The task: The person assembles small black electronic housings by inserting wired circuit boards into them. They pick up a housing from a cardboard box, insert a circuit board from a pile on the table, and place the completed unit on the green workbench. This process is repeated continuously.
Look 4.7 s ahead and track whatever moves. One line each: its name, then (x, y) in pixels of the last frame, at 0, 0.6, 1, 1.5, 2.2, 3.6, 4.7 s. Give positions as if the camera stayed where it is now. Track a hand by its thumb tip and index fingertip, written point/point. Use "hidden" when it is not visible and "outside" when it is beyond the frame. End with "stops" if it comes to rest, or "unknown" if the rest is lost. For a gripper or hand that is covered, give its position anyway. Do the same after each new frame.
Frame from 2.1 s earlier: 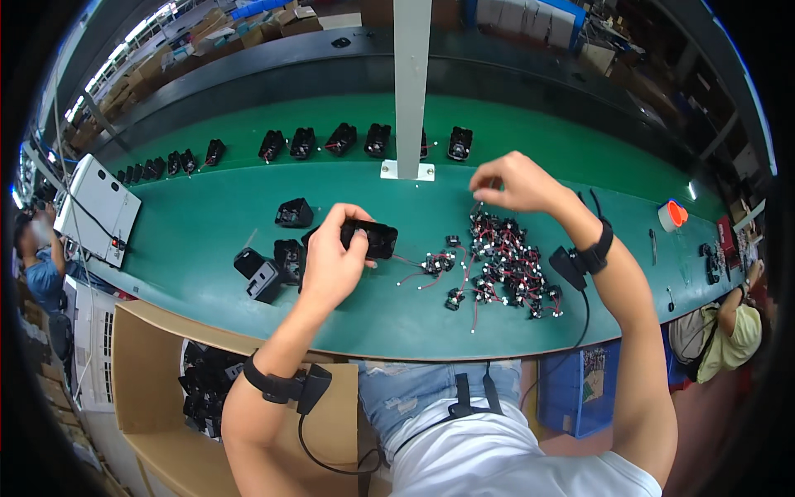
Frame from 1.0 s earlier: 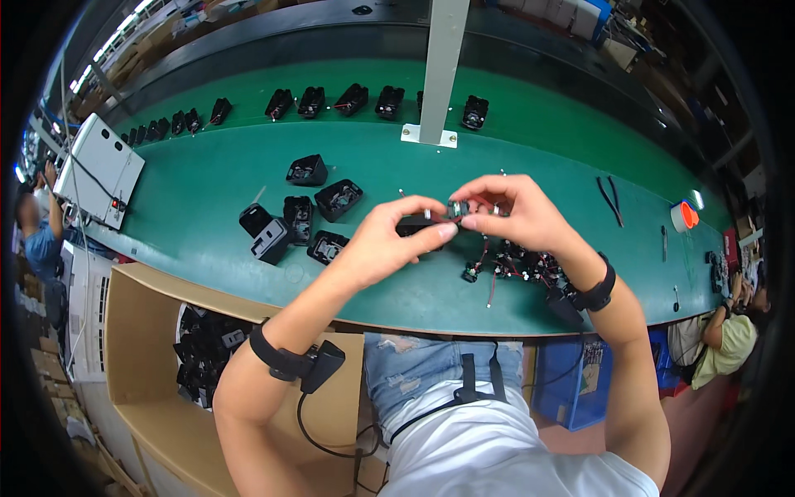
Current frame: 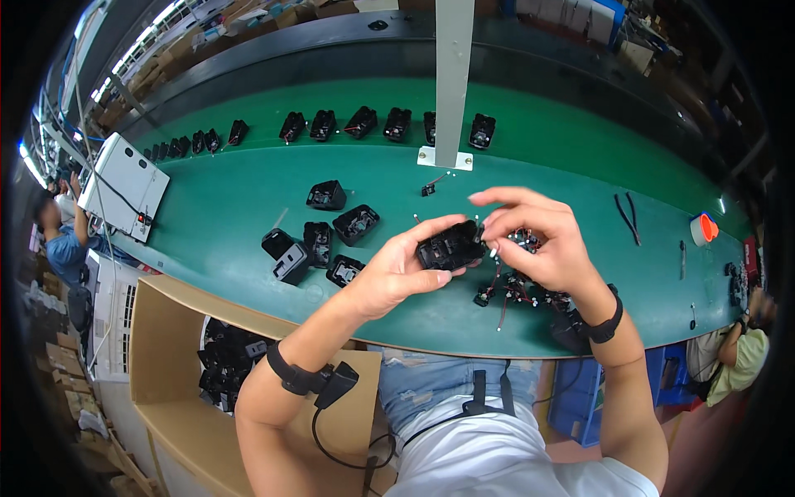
black plastic housing: (450, 246) (475, 263) (476, 272) (463, 256) (501, 129) (470, 144) (470, 144)
black plastic housing: (355, 224) (355, 224) (355, 224) (355, 224) hidden (415, 235) (447, 268)
small wired circuit board: (486, 239) (465, 277) (465, 279) hidden hidden hidden hidden
small wired circuit board: (429, 189) (429, 189) (429, 189) (429, 189) (429, 189) (442, 213) hidden
left hand: (452, 279)/(462, 219) (469, 306)/(475, 233) (468, 313)/(478, 238) (465, 283)/(445, 218) (395, 231)/(380, 187) (432, 253)/(414, 208) (459, 262)/(454, 215)
right hand: (498, 241)/(492, 232) (482, 286)/(475, 274) (485, 289)/(475, 277) (470, 284)/(478, 263) (504, 155)/(511, 143) (444, 216)/(447, 205) (474, 306)/(463, 283)

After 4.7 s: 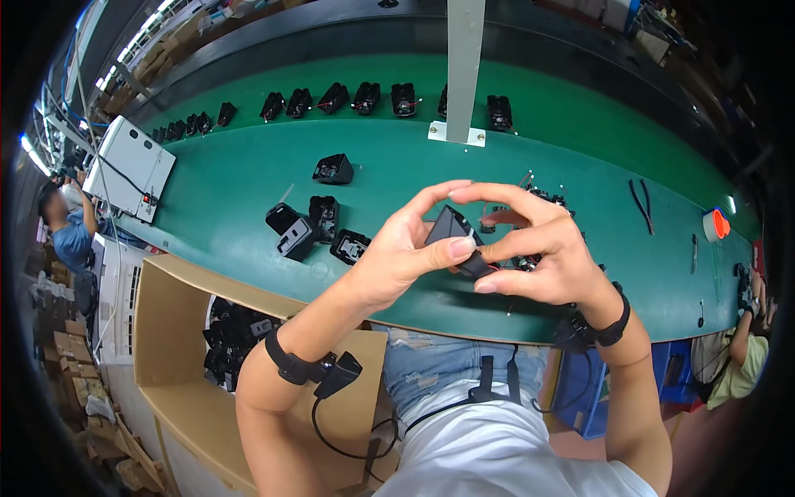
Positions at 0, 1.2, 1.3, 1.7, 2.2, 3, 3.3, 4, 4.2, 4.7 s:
black plastic housing: (457, 241) (531, 117) (529, 117) (508, 116) stops
black plastic housing: (333, 170) (335, 167) (343, 172) (382, 194) (417, 208) (440, 239) (440, 247) (444, 245) (447, 233) (457, 252)
small wired circuit board: (449, 221) (449, 221) (449, 221) (450, 215) (487, 208) (456, 257) (457, 265) hidden hidden hidden
left hand: (469, 240)/(465, 191) (369, 195)/(357, 157) (373, 197)/(365, 164) (391, 216)/(387, 177) (422, 230)/(432, 176) (414, 259)/(458, 229) (419, 265)/(461, 238) (415, 258)/(456, 228) (414, 249)/(457, 200) (453, 239)/(469, 184)
right hand: (483, 287)/(472, 262) (532, 127)/(533, 119) (508, 146)/(509, 137) (464, 217)/(455, 207) (498, 209)/(494, 201) (480, 263)/(476, 258) (477, 272)/(474, 265) (472, 274)/(460, 253) (471, 279)/(459, 248) (503, 280)/(485, 263)

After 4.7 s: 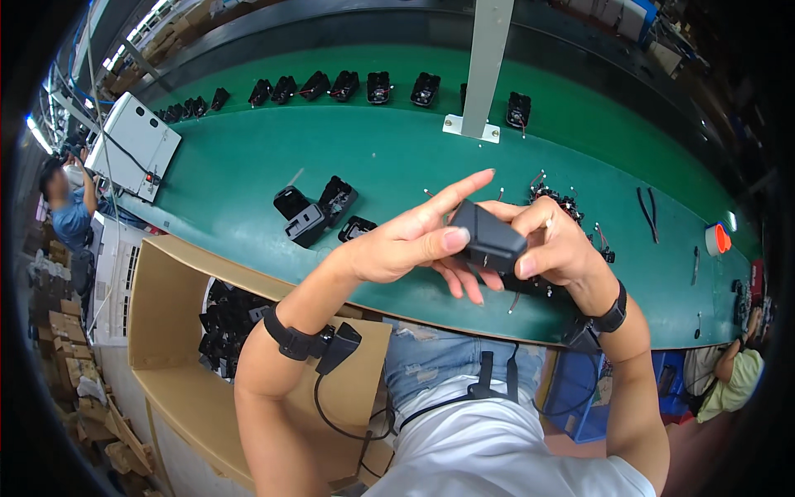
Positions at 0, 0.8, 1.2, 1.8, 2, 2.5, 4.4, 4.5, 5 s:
black plastic housing: (487, 237) (555, 118) (531, 110) stops
black plastic housing: (335, 199) (362, 203) (377, 206) (455, 207) (474, 209) (481, 203) (503, 228) (503, 231) (480, 245)
small wired circuit board: hidden (455, 209) (453, 193) (499, 203) (489, 201) (498, 217) (463, 250) (463, 251) hidden
left hand: (468, 230)/(483, 177) (391, 226)/(378, 186) (377, 225)/(357, 186) (475, 229)/(467, 178) (473, 251)/(473, 169) (477, 255)/(470, 176) (476, 271)/(470, 185) (477, 271)/(469, 184) (471, 206)/(441, 177)
right hand: (515, 275)/(498, 256) (557, 132)/(558, 120) (452, 211)/(457, 193) (501, 211)/(503, 201) (499, 212)/(497, 197) (503, 206)/(509, 207) (491, 268)/(480, 253) (494, 272)/(479, 254) (483, 245)/(471, 244)

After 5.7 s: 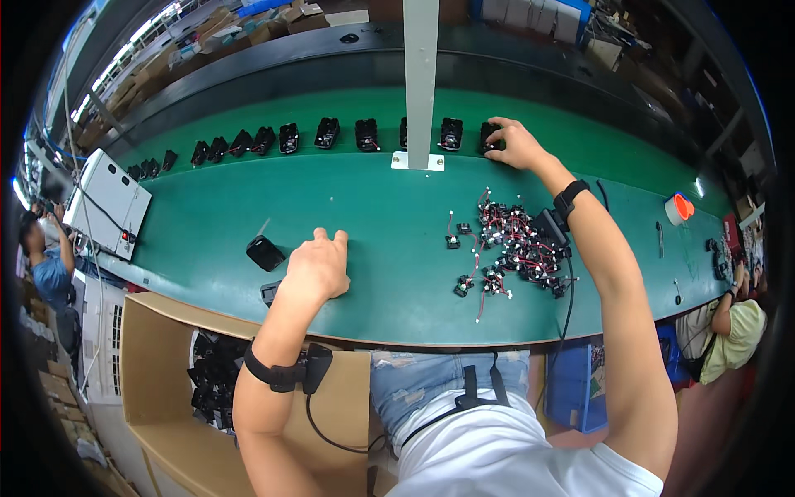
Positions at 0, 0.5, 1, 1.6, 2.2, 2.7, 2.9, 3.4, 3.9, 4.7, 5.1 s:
black plastic housing: (492, 138) (471, 140) stops
black plastic housing: (355, 264) (385, 253) (396, 261) (422, 250) (429, 244) (428, 237) (431, 243) (500, 125) (499, 141) (511, 142) (511, 142)
black plastic housing: (271, 293) (271, 293) (271, 293) (271, 293) (271, 293) (271, 293) (271, 293) (271, 293) (314, 278) (413, 243) (472, 238)
small wired circuit board: (452, 242) (453, 239) (460, 226) (440, 260) (436, 261) hidden hidden hidden hidden hidden hidden
small wired circuit board: hidden hidden hidden hidden hidden hidden hidden (444, 288) (444, 288) (474, 221) (485, 207)
left hand: (349, 281)/(334, 244) (389, 270)/(381, 222) (398, 298)/(410, 229) (431, 290)/(432, 217) (437, 290)/(434, 209) (450, 276)/(424, 198) (459, 278)/(425, 210) (390, 235)/(372, 197) (349, 272)/(333, 232) (409, 233)/(411, 214) (443, 246)/(466, 214)
right hand: (492, 157)/(490, 142) (454, 247)/(464, 228) (462, 233)/(459, 228) (449, 262)/(448, 256) (445, 263)/(444, 256) (455, 260)/(448, 235) (460, 244)/(448, 237) (501, 141)/(507, 118) (503, 156)/(501, 140) (479, 236)/(477, 231) (494, 215)/(490, 207)

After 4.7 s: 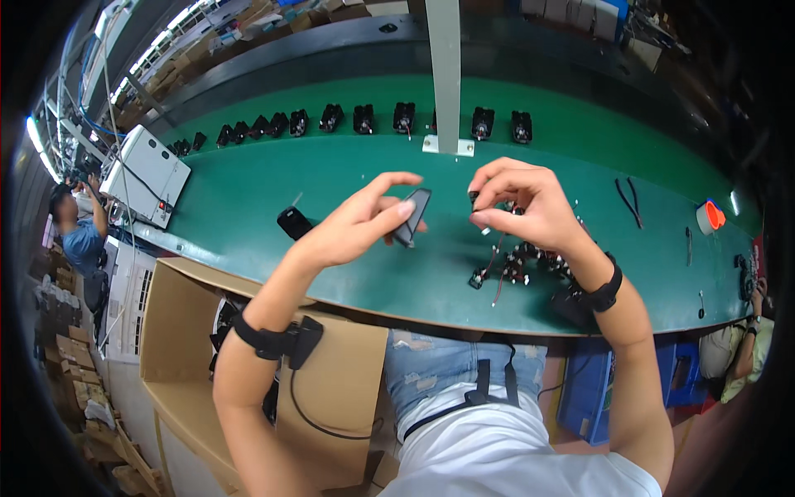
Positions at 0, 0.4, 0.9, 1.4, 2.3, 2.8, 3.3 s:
black plastic housing: (411, 216) (461, 214) (445, 216) (452, 229) (453, 211) (511, 128) (533, 130)
small wired circuit board: (476, 199) (484, 184) (473, 224) (460, 244) hidden hidden hidden
left hand: (411, 207)/(419, 192) (435, 219)/(472, 193) (413, 178)/(463, 210) (423, 190)/(467, 217) (422, 175)/(458, 214) (364, 191)/(348, 187) (317, 234)/(302, 210)
right hand: (481, 215)/(479, 209) (494, 192)/(491, 184) (482, 221)/(481, 209) (472, 246)/(475, 238) (466, 258)/(464, 227) (511, 155)/(511, 136) (545, 145)/(543, 127)

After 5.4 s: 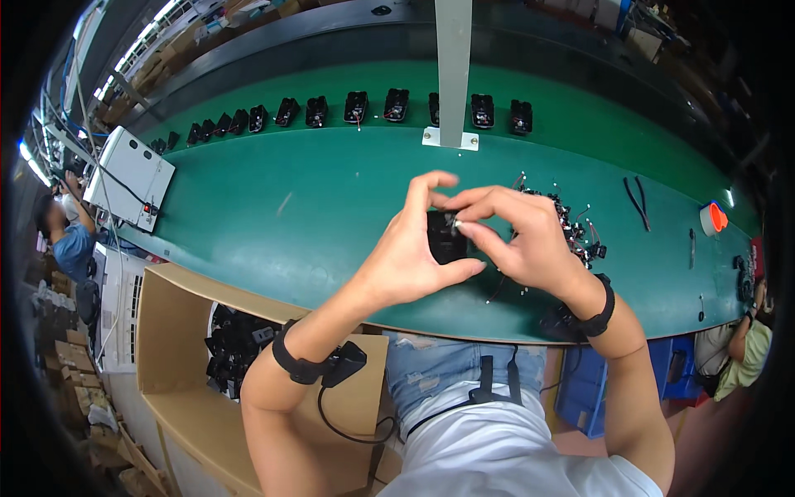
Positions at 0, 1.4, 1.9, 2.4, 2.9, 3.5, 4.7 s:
black plastic housing: (446, 237) (480, 238) (480, 229) (455, 243) (528, 115) (500, 117) (500, 117)
bunch of black housings: hidden hidden hidden hidden hidden (286, 353) (216, 260)
small wired circuit board: (451, 222) (475, 252) (471, 237) hidden hidden hidden hidden
left hand: (475, 264)/(448, 185) (454, 222)/(470, 210) (446, 200)/(459, 196) (450, 212)/(439, 207) (252, 363)/(223, 342) (303, 357)/(271, 339) (220, 275)/(208, 231)
right hand: (469, 228)/(470, 216) (496, 256)/(500, 246) (485, 262)/(479, 245) (483, 247)/(470, 230) (531, 135)/(531, 118) (601, 172)/(594, 158) (600, 164)/(594, 161)

